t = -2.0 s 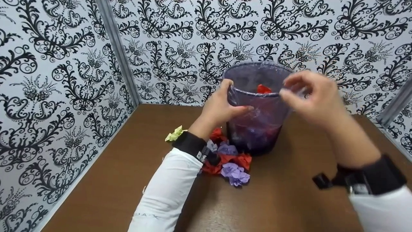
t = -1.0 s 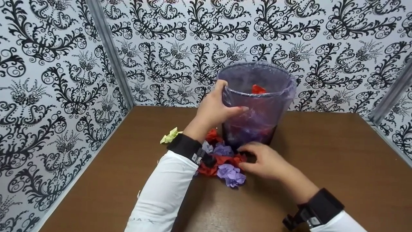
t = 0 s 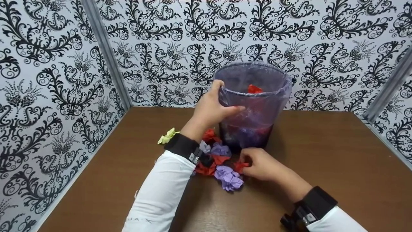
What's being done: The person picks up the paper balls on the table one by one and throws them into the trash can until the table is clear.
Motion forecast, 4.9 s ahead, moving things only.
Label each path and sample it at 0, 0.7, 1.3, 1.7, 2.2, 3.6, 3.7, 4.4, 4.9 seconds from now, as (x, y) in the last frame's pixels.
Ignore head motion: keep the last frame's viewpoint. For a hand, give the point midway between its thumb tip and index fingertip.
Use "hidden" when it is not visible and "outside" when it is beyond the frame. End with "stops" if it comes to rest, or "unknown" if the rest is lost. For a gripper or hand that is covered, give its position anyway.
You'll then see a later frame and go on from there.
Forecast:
red crumpled paper ball: (240, 167) (259, 150) (282, 107) (281, 65) (265, 70) hidden hidden hidden hidden
right hand: (245, 168) (263, 152) (281, 111) (282, 69) (266, 70) (237, 151) (234, 162) (229, 183) (232, 185)

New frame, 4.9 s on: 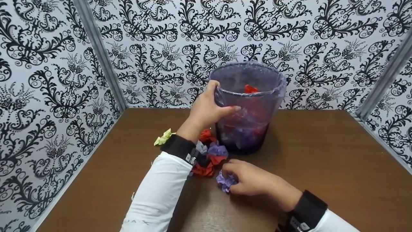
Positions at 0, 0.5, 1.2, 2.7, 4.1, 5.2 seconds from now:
purple crumpled paper ball: (225, 182) (229, 183) (244, 165) (272, 70) hidden hidden
right hand: (229, 184) (234, 185) (246, 168) (275, 72) (252, 75) (261, 96)

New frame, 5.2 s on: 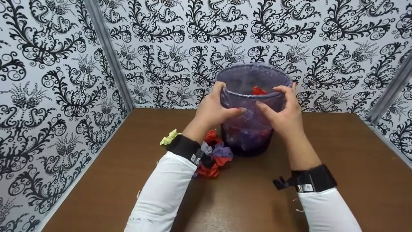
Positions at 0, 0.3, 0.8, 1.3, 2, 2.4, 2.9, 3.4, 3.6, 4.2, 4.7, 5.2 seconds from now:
yellow crumpled paper ball: (169, 138) (169, 138) (169, 138) (169, 138) (169, 138) (169, 138) (177, 137) (176, 139) (175, 141) (173, 131) (186, 89) (220, 67)
left hand: (237, 101) (238, 102) (237, 101) (227, 89) (192, 104) (178, 126) (176, 138) (173, 144) (173, 145) (167, 135) (179, 97) (215, 74)

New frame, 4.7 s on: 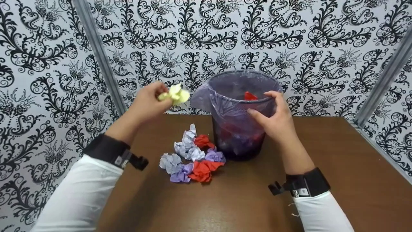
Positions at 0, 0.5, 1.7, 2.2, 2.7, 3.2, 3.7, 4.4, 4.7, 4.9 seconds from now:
yellow crumpled paper ball: (176, 95) (208, 73) hidden hidden hidden hidden hidden hidden hidden hidden
white crumpled paper ball: (171, 162) (171, 162) (171, 162) (171, 162) (171, 162) (171, 162) (174, 164) (172, 161) (169, 160) (166, 155)
left hand: (171, 102) (206, 80) (231, 83) (209, 97) (180, 138) (177, 148) (178, 154) (172, 160) (170, 160) (168, 155)

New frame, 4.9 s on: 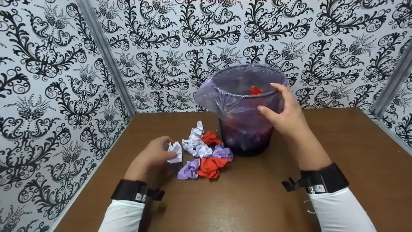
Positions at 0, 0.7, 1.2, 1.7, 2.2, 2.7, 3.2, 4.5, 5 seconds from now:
white crumpled paper ball: (174, 152) (178, 114) (191, 76) (216, 64) (234, 76) hidden hidden hidden hidden
left hand: (175, 152) (179, 117) (192, 78) (218, 64) (237, 76) (232, 72) (205, 88) (193, 158) (194, 165)

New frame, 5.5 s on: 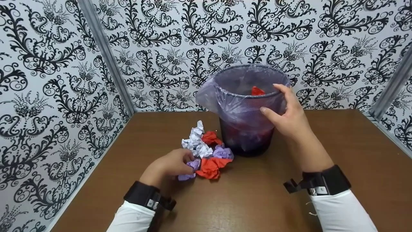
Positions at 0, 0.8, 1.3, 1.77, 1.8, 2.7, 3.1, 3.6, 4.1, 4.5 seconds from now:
purple crumpled paper ball: (191, 169) (183, 151) (178, 121) (174, 81) (175, 77) (224, 52) (238, 65) hidden hidden hidden
left hand: (194, 169) (184, 152) (180, 124) (178, 84) (178, 81) (231, 55) (242, 68) (243, 75) (225, 75) (197, 99)

